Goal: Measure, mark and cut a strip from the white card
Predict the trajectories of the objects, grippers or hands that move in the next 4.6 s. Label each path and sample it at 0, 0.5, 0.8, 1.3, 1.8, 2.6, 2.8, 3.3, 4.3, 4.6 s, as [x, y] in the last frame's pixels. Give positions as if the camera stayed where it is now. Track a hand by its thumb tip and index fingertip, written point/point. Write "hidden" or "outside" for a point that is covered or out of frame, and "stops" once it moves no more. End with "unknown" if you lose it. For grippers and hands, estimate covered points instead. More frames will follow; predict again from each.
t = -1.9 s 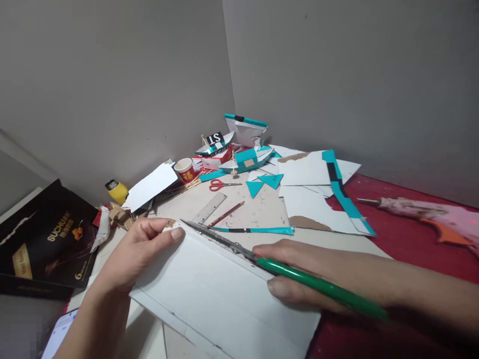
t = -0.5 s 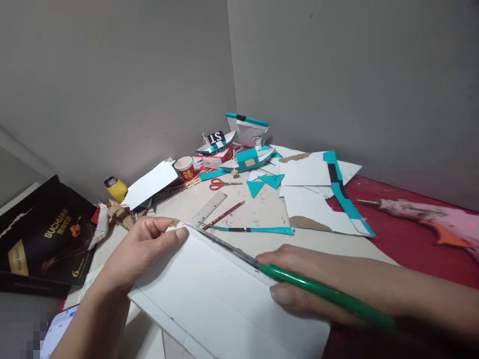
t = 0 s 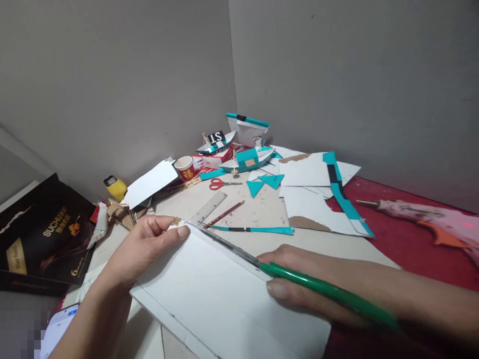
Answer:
white card with pencil lines: [227, 301] [227, 303] [227, 303] [227, 303] [225, 303] [228, 304] [228, 304] [232, 306] [228, 294] [221, 278]
large scissors with green and orange handles: [281, 272] [281, 272] [281, 274] [282, 276] [282, 277] [280, 279] [280, 278] [281, 280] [280, 230] [291, 238]
left hand: [194, 230]/[182, 250] [192, 229]/[183, 250] [192, 229]/[183, 249] [195, 230]/[183, 251] [194, 229]/[183, 250] [197, 232]/[181, 254] [196, 232]/[184, 254] [200, 235]/[185, 255] [191, 223]/[180, 241] [160, 198]/[175, 211]
right hand: [262, 281]/[274, 302] [260, 282]/[263, 295] [264, 286]/[265, 299] [258, 286]/[271, 301] [255, 286]/[270, 303] [262, 302]/[272, 302] [259, 297]/[272, 302] [256, 299]/[271, 304] [254, 246]/[270, 262] [269, 267]/[290, 263]

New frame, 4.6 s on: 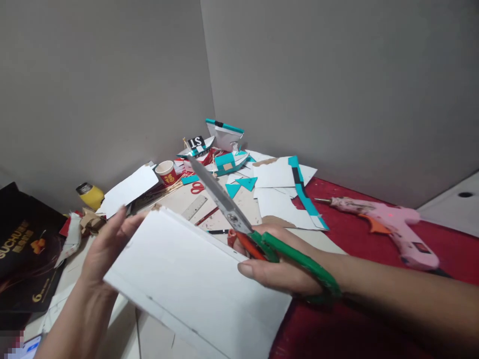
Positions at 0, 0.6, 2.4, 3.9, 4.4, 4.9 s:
white card with pencil lines: [198, 286] [191, 248] [200, 253] stops
large scissors with green and orange handles: [260, 239] [261, 214] [262, 248] [262, 248] [264, 251] [257, 231]
left hand: [136, 209]/[153, 220] [175, 232]/[164, 215] [173, 240]/[161, 221] [175, 248]/[165, 223] unknown
right hand: [242, 269]/[260, 263] [242, 214]/[248, 237] [235, 261]/[236, 259] [236, 262]/[243, 264] [236, 271]/[236, 262] [229, 233]/[238, 248]

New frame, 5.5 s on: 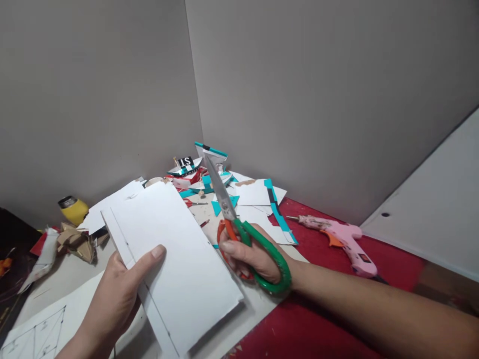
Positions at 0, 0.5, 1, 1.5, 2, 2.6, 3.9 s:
white card with pencil lines: [174, 264] [175, 246] [129, 221] [106, 220] [112, 219] [114, 221] [187, 233]
large scissors with green and orange handles: [241, 229] [246, 235] [234, 239] [232, 262] [233, 267] [234, 267] [266, 218]
left hand: [167, 245]/[157, 227] [177, 252]/[168, 235] [153, 242]/[134, 218] [132, 237]/[114, 213] [140, 236]/[116, 212] [145, 235]/[124, 214] [194, 260]/[200, 257]
right hand: [218, 243]/[227, 253] [225, 259]/[235, 258] [224, 243]/[226, 255] [227, 280]/[220, 277] [219, 289]/[222, 280] [217, 283]/[233, 282] [233, 220]/[225, 213]

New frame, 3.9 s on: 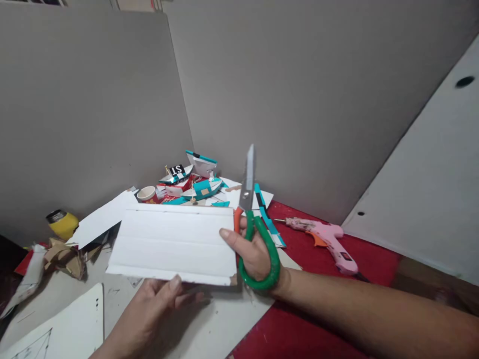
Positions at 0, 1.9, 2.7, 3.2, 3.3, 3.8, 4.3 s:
white card with pencil lines: [176, 242] [103, 249] [54, 258] [68, 263] [70, 260] [64, 261] [85, 261]
large scissors with green and orange handles: [251, 224] [230, 264] [208, 305] [208, 307] [206, 309] [207, 315] [213, 305]
left hand: [182, 270]/[190, 267] [161, 271]/[174, 299] [131, 269]/[149, 286] [139, 272]/[159, 289] [139, 273]/[160, 290] [141, 275]/[158, 291] [146, 271]/[165, 296]
right hand: [220, 227]/[213, 221] [202, 280]/[211, 286] outside/[198, 324] [201, 331]/[198, 326] [204, 348]/[195, 331] outside/[195, 333] [197, 340]/[204, 331]

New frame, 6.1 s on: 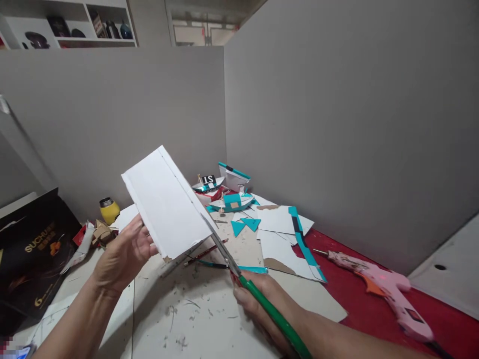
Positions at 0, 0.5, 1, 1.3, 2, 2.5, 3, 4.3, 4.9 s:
white card with pencil lines: [166, 202] [162, 220] [162, 222] [161, 221] [166, 226] [172, 233] [172, 233] [176, 245] [183, 252]
left hand: [151, 223]/[163, 213] [173, 236]/[169, 218] [173, 234]/[169, 218] [174, 233]/[168, 217] [176, 238]/[174, 222] [182, 243]/[177, 227] [183, 242]/[179, 228] [179, 237]/[172, 220] [182, 242]/[173, 223]
right hand: [234, 289]/[242, 306] [231, 295]/[235, 309] [231, 294]/[237, 313] [232, 293]/[236, 310] [230, 292]/[236, 313] [230, 288]/[235, 311] [229, 290]/[235, 313] [231, 295]/[247, 318] [230, 297]/[239, 309]

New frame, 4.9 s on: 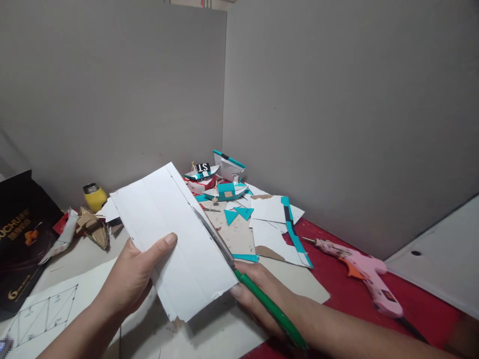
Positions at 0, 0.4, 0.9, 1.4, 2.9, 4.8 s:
white card with pencil lines: [176, 241] [176, 242] [176, 242] [180, 248] [141, 243] [198, 273]
left hand: [175, 231]/[165, 211] [175, 231]/[164, 210] [178, 232]/[166, 212] [182, 236]/[168, 217] [136, 213]/[137, 203] [178, 233]/[167, 220]
right hand: [225, 286]/[233, 297] [227, 286]/[228, 300] [224, 287]/[224, 298] [224, 290]/[226, 305] unknown

